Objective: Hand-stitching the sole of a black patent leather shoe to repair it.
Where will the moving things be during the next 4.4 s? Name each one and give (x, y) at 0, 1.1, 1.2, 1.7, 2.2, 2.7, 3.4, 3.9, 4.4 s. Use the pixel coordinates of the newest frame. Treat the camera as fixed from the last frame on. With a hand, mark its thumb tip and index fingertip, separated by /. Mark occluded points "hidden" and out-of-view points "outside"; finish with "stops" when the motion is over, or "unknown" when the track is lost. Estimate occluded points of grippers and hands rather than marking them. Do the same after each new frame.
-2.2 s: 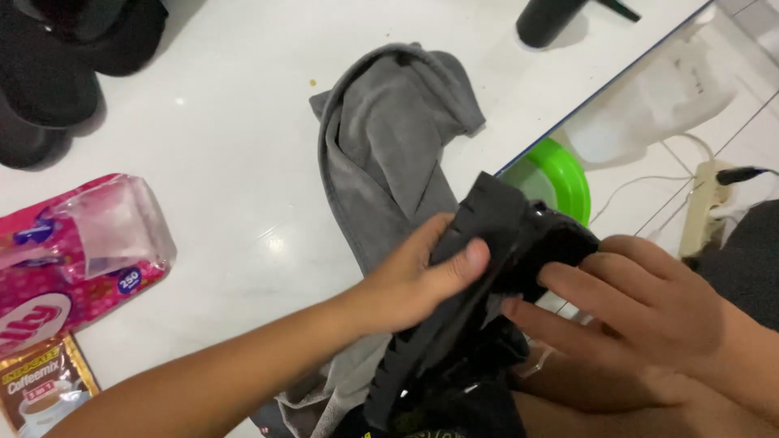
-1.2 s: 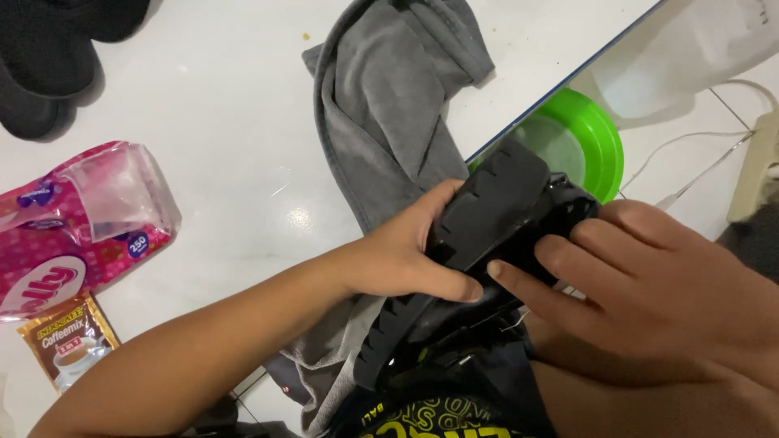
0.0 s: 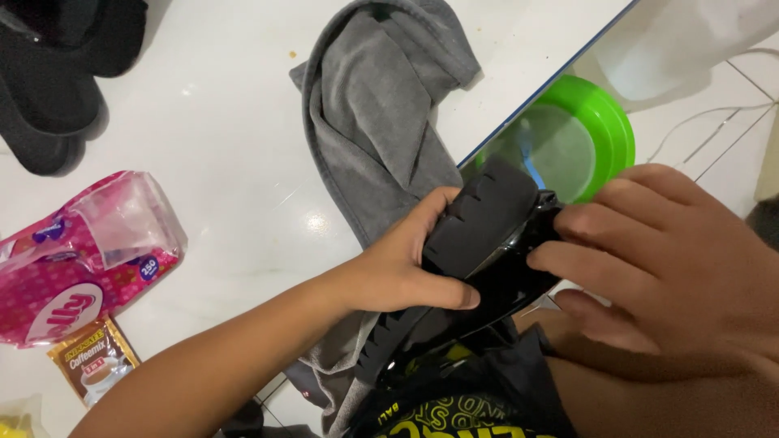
black patent leather loafer: (469, 277) (348, 141) (345, 135) (460, 79) (474, 123) (407, 76) (381, 46) (399, 61) (402, 74)
left hand: (473, 295)/(482, 214) (287, 89)/(318, 84) (280, 94)/(317, 93) (340, 180)/(375, 138) (331, 182)/(344, 151) (285, 202)/(298, 158) (349, 141)/(331, 126) (351, 141)/(335, 119) (353, 139)/(341, 118)
right hand: (559, 287)/(540, 254) (514, 301)/(518, 259) (533, 266)/(537, 206) (635, 115)/(634, 70) (669, 97)/(701, 47) outside (686, 11)/outside (587, 130)/(537, 102) (461, 193)/(473, 186)

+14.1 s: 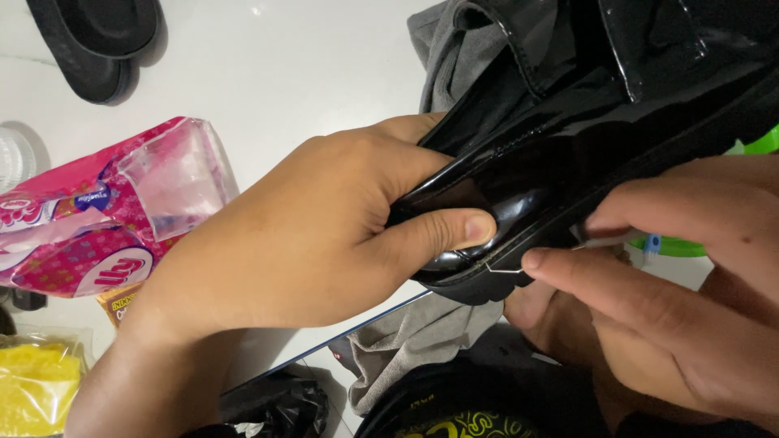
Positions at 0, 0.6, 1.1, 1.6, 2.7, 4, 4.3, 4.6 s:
thin bent metal pick: hidden hidden (615, 229) (617, 227) (619, 228) (623, 231) (634, 234) (626, 233)

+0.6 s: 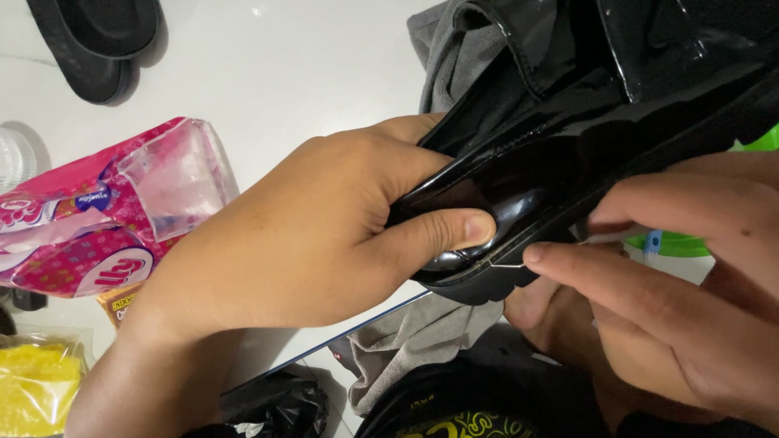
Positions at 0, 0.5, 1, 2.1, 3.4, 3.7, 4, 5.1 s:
thin bent metal pick: hidden (615, 228) (617, 225) (619, 226) (623, 229) (634, 233) (626, 232) (633, 227)

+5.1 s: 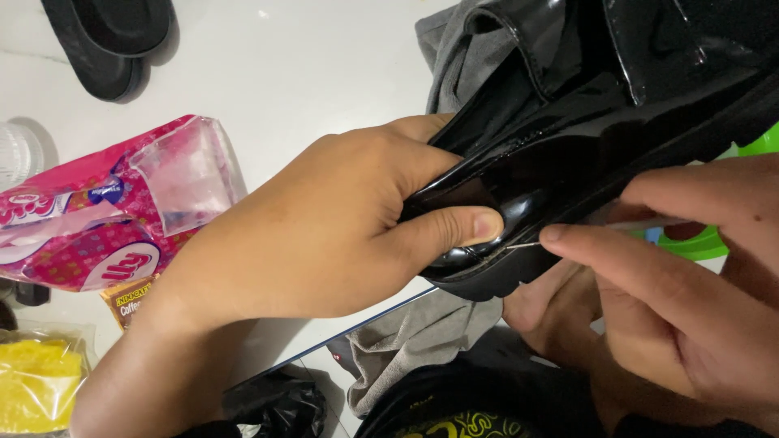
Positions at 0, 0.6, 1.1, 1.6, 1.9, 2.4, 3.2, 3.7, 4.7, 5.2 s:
black patent leather loafer: (604, 122) (605, 122) (605, 120) (607, 119) (605, 122) (603, 123) (605, 122) (605, 123) (656, 97) (648, 94)
thin bent metal pick: (633, 225) (631, 226) (634, 228) (634, 224) (627, 228) (633, 227) (627, 229) (648, 228) (741, 209) (733, 204)
left hand: (491, 219)/(448, 243) (492, 220)/(446, 245) (493, 218)/(448, 243) (491, 218)/(445, 246) (492, 219)/(445, 246) (492, 218)/(443, 245) (491, 220)/(446, 244) (492, 220)/(439, 244) (543, 215)/(461, 226) (528, 196)/(454, 221)
right hand: (640, 232)/(543, 224) (632, 224)/(541, 229) (632, 230)/(539, 232) (635, 225)/(545, 222) (634, 223)/(538, 231) (634, 228)/(537, 231) (626, 236)/(532, 234) (649, 259)/(555, 231) (592, 198)/(655, 145) (588, 196)/(643, 145)

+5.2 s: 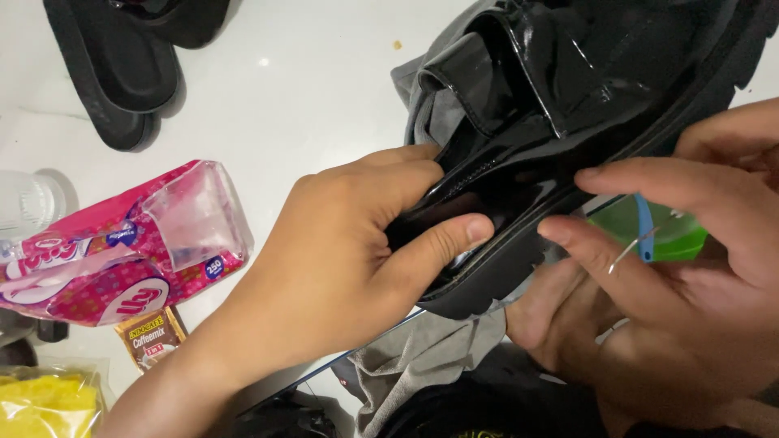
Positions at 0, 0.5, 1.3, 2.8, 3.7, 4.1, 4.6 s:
thin bent metal pick: (672, 218) (666, 213) (633, 228) (617, 218) (614, 226) stops
left hand: (481, 222)/(421, 246) (479, 223)/(422, 238) (488, 206)/(428, 242) (488, 203)/(433, 238) (486, 203)/(441, 236) stops
right hand: (549, 215)/(591, 168) (549, 207)/(593, 162) (602, 238)/(572, 200) (571, 244)/(544, 220) (562, 271)/(539, 222) (578, 269)/(539, 220) (605, 254)/(543, 228)

